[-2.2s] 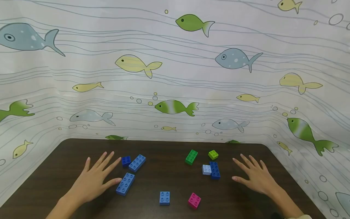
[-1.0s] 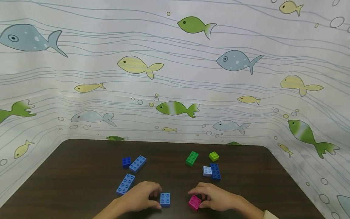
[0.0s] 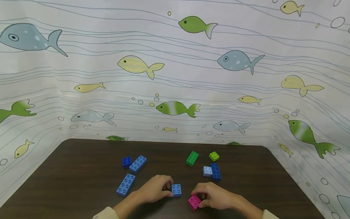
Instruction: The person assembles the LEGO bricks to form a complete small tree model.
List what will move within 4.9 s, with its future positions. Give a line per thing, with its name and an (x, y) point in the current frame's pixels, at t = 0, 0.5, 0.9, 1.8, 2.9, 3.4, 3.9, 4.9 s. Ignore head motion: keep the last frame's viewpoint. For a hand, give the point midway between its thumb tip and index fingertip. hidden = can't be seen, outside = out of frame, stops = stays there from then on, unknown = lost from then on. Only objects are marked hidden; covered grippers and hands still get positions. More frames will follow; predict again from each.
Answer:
pink square brick: (195, 202) (193, 199) (184, 186) (177, 185) stops
right hand: (192, 204) (191, 201) (182, 189) (175, 189) (175, 189) (176, 189) (176, 189) (187, 178)

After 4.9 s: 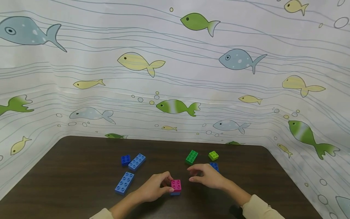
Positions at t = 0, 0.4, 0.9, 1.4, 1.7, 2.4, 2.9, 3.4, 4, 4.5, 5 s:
pale blue square brick: (206, 170) (206, 170) (206, 171) (205, 173) (204, 174) (187, 177) (178, 182) stops
right hand: (186, 177) (202, 171) (203, 172) (202, 175) (201, 175) (183, 179) (174, 185) (173, 185) (172, 185) (175, 184) (176, 185)

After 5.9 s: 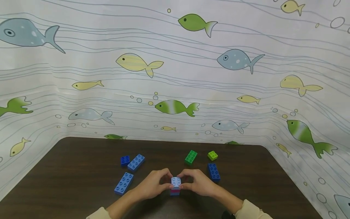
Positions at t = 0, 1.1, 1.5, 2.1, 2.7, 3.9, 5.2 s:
dark blue long brick: (214, 172) (214, 172) (214, 172) (214, 172) (212, 172) (211, 172) (186, 179)
right hand: (176, 185) (175, 185) (186, 175) (209, 170) (210, 172) (207, 173) (181, 182)

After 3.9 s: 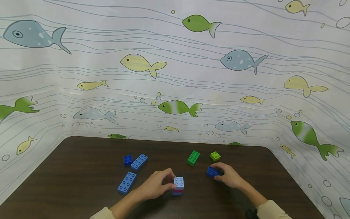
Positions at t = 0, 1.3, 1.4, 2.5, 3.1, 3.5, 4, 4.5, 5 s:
dark blue long brick: (214, 173) (189, 179) stops
left hand: (173, 185) (173, 185) (173, 185) (173, 185) (173, 185) (163, 179) (142, 172) (128, 181) (128, 183)
right hand: (210, 174) (183, 182) stops

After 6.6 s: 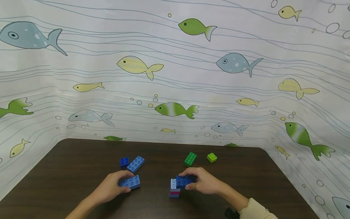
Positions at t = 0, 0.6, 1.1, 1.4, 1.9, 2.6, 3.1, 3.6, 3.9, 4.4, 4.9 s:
light blue long brick: (130, 182) (153, 179) (167, 180) stops
left hand: (129, 186) (152, 181) (165, 182) (167, 183) (168, 183) (169, 182) (169, 182) (165, 182) stops
right hand: (179, 185) (179, 184) (179, 184) (179, 184) (179, 184) (179, 184) (179, 184) (179, 184) (179, 184) (180, 180) (191, 166)

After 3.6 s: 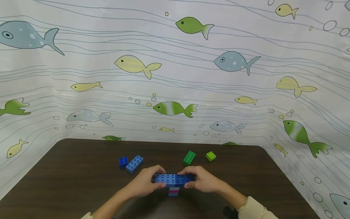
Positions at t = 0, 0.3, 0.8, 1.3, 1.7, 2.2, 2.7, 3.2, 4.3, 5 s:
green long brick: (189, 158) (189, 158) (189, 158) (189, 158) (189, 158) (189, 159) (193, 164) (196, 167) (201, 163) (187, 171)
right hand: (177, 183) (178, 183) (179, 179) (190, 165) (189, 162) (187, 162) (188, 166) (191, 169) (196, 166) (182, 173)

